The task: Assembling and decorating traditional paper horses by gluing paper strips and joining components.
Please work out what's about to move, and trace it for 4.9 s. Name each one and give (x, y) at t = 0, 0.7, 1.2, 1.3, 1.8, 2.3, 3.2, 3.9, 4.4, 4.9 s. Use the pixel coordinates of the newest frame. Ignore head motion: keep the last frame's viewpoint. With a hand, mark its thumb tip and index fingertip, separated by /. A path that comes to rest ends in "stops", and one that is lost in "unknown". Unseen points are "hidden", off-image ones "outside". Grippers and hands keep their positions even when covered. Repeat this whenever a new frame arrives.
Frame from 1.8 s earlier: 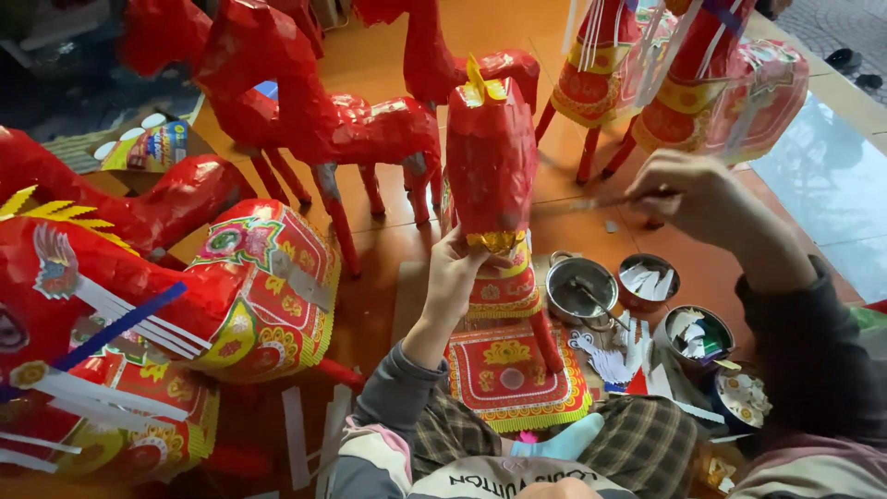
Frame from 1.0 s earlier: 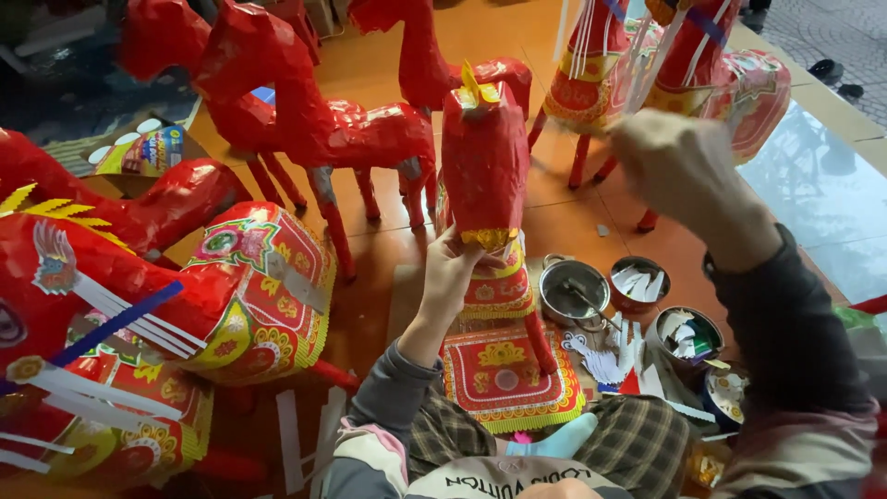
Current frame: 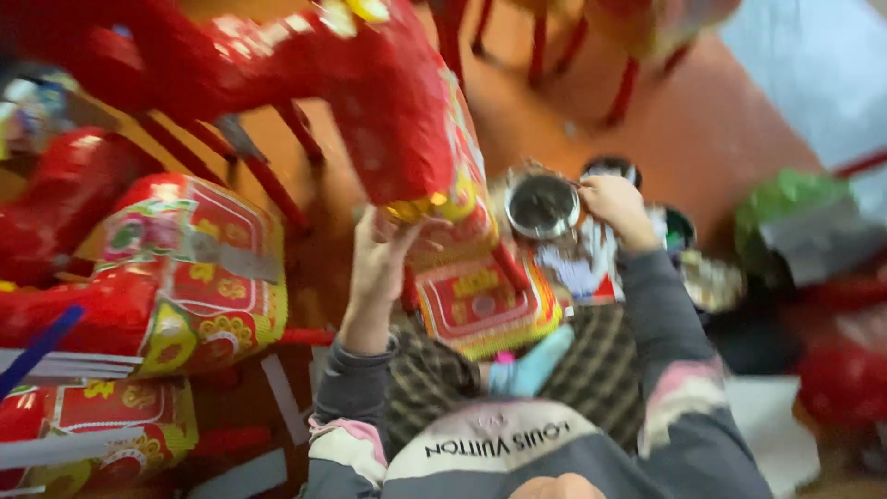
red paper horse with gold muzzle: (423, 159) (420, 145) (401, 140) (408, 144) (395, 123) (396, 142) (406, 142) (414, 134) (420, 120) (411, 121)
thin wooden glue brush: (526, 151) (533, 236) (502, 170) (497, 178) (514, 117) (527, 148) (457, 197) (496, 153) (469, 147) (551, 200)
left hand: (423, 214)/(412, 183) (424, 250)/(435, 228) (408, 219)/(415, 203) (404, 217)/(409, 188) (403, 217)/(407, 184) (391, 213)/(396, 187) (419, 186)/(424, 196) (415, 186)/(427, 204) (411, 189)/(426, 196) (485, 176)/(469, 146)
right hand: (580, 189)/(581, 188) (538, 237)/(531, 232) (565, 195)/(547, 173) (576, 184)/(546, 173) (375, 218)/(400, 233) (562, 131)/(568, 144) (489, 226)/(473, 215) (515, 190)/(519, 177) (500, 174)/(499, 162) (552, 217)/(551, 219)

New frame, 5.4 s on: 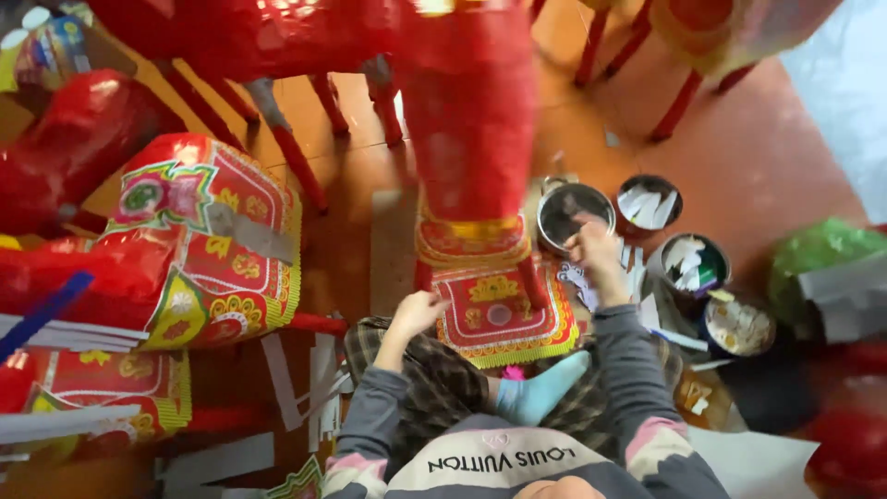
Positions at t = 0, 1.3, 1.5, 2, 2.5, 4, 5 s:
red paper horse with gold muzzle: (471, 152) (445, 178) (462, 177) (452, 154) stops
thin wooden glue brush: (577, 219) hidden hidden (593, 246) (583, 247) stops
blue zigzag-edged paper strip: hidden hidden hidden hidden (714, 292) (704, 315) (484, 275)
left hand: (450, 304)/(441, 306) (418, 293)/(414, 284) (422, 299)/(415, 286) (416, 325)/(413, 317) (481, 358)/(482, 357) (564, 340)/(564, 297) (244, 314)/(248, 302)
right hand: (587, 225)/(576, 218) (412, 114)/(371, 91) (490, 149)/(465, 123) (620, 262)/(615, 258) (690, 303)/(691, 310) (630, 315)/(626, 315) (760, 239)/(761, 251)

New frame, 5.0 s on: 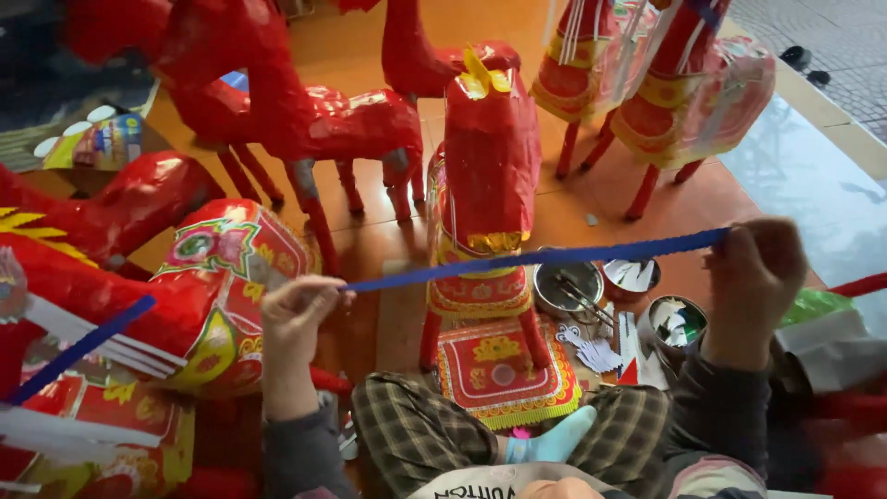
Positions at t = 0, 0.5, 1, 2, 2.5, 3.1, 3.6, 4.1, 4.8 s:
blue zigzag-edged paper strip: (534, 258) (507, 236) (501, 233) (516, 236) (503, 234) (505, 230) (487, 232) hidden hidden
left hand: (337, 295)/(341, 286) (282, 237)/(299, 246) (360, 229)/(365, 227) (450, 187)/(453, 186) (445, 204)/(456, 197) (432, 232)/(452, 220) (433, 203)/(441, 186) (334, 361)/(337, 356) (317, 411)/(312, 413)
right hand: (731, 228)/(733, 234) (743, 210)/(743, 217) (654, 211)/(651, 212) (521, 182)/(527, 167) (514, 184)/(515, 178) (531, 204)/(513, 183) (559, 249)/(558, 245) (557, 282)/(557, 280) (512, 383)/(512, 379)

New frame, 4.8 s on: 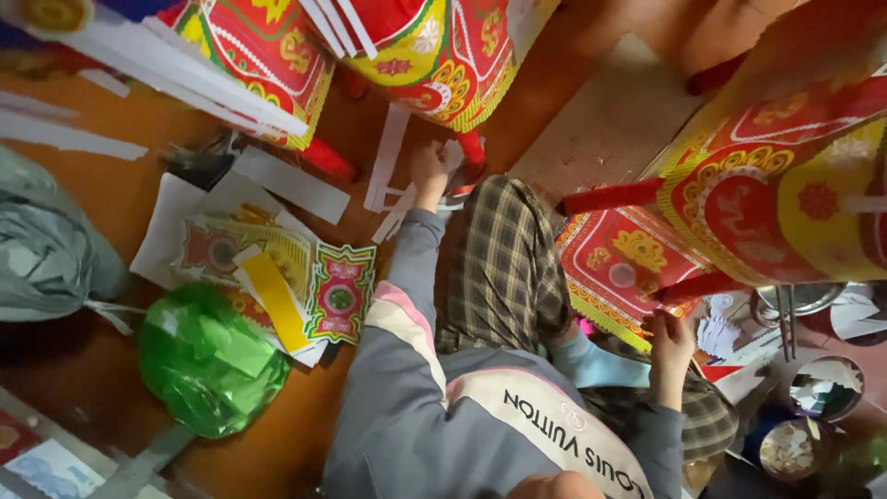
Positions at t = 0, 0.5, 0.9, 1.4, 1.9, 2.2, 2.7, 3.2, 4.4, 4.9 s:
white fringed paper tassel: hidden (451, 159) (502, 214) (704, 324) (819, 340) (839, 272) (851, 292) (865, 316) (810, 400) (811, 392)
left hand: (449, 154)/(443, 150) (448, 157)/(441, 151) (499, 220)/(502, 211) (682, 322)/(701, 299) (671, 310)/(678, 301) (680, 301)/(677, 295) (647, 293)/(660, 259) (696, 317)/(702, 309) (799, 415)/(821, 402) (638, 395)/(668, 383)
right hand: (657, 315)/(659, 309) (628, 304)/(625, 296) (571, 287)/(568, 280) (722, 329)/(730, 337) (844, 303)/(859, 299) (788, 248)/(792, 244) (785, 244)/(777, 241) (833, 298)/(835, 292) (814, 389)/(814, 394) (813, 392)/(808, 393)

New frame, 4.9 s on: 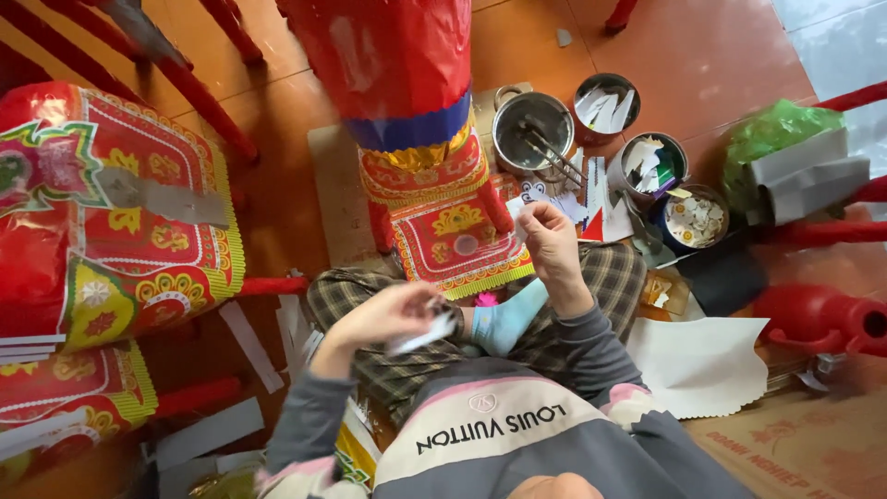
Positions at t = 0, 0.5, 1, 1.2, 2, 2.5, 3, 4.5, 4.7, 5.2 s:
white fringed paper tassel: (517, 212) (504, 208) (497, 212) (483, 221) (506, 200) (499, 256) (488, 205) (466, 147) (466, 149) (442, 161)
white fringed paper tassel: hidden hidden hidden hidden (463, 232) (469, 243) (472, 239) (358, 124) (360, 130) (312, 61)
short white paper strip: (427, 334) (389, 332) (385, 324) hidden hidden hidden hidden (378, 336) stops
left hand: (431, 328)/(443, 300) (390, 331)/(383, 329) (380, 310)/(375, 309) (430, 274)/(423, 263) (464, 225)/(456, 202) (480, 229)/(475, 213) (472, 235)/(470, 212) (335, 204)/(314, 103) (346, 215)/(325, 106) (360, 209)/(328, 114)
right hand: (514, 211)/(520, 213) (500, 206)/(506, 206) (490, 208)/(497, 210) (479, 219)/(487, 219) (498, 204)/(500, 187) (491, 223)/(477, 223) (514, 210)/(491, 207) (476, 88)/(475, 58) (473, 91)/(470, 55) (452, 84)/(455, 41)

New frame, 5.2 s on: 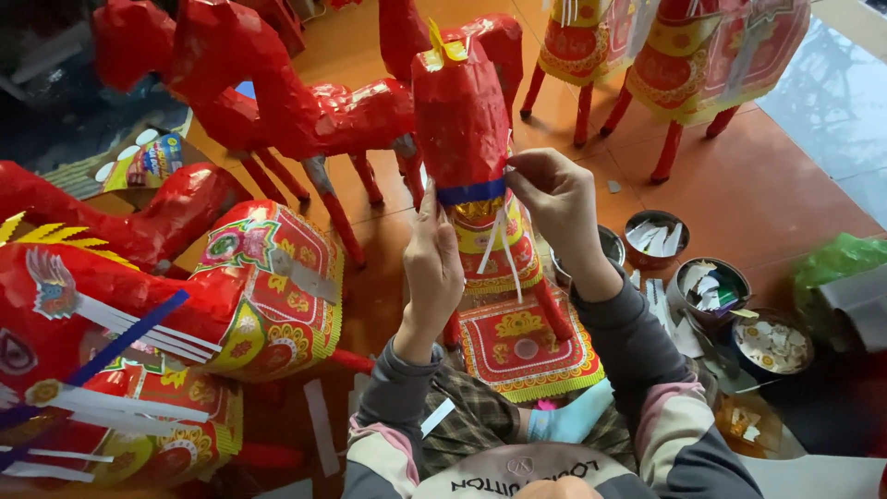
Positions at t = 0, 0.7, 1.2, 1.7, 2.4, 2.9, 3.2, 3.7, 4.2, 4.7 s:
white fringed paper tassel: (425, 180) (457, 254) (461, 260) (456, 261) (458, 262) (470, 271) stops
paper horse-eye cutout: hidden hidden hidden hidden hidden hidden hidden (597, 305) (605, 306) (571, 328)
left hand: (444, 231)/(435, 187) (451, 231)/(440, 185) (453, 232)/(441, 184) (438, 230)/(431, 188) (425, 244)/(426, 191) (426, 244)/(421, 195) (431, 282)/(423, 264) (537, 376)/(542, 365) (536, 354)/(540, 348) (549, 342)/(556, 323)
right hand: (501, 177)/(503, 156) (540, 198)/(514, 180) (536, 199)/(512, 181) (536, 189)/(510, 177) (541, 197)/(520, 181) (526, 213)/(520, 191) (573, 284)/(572, 275) (595, 327)/(593, 319) (611, 318)/(613, 302) (579, 332)/(578, 328)

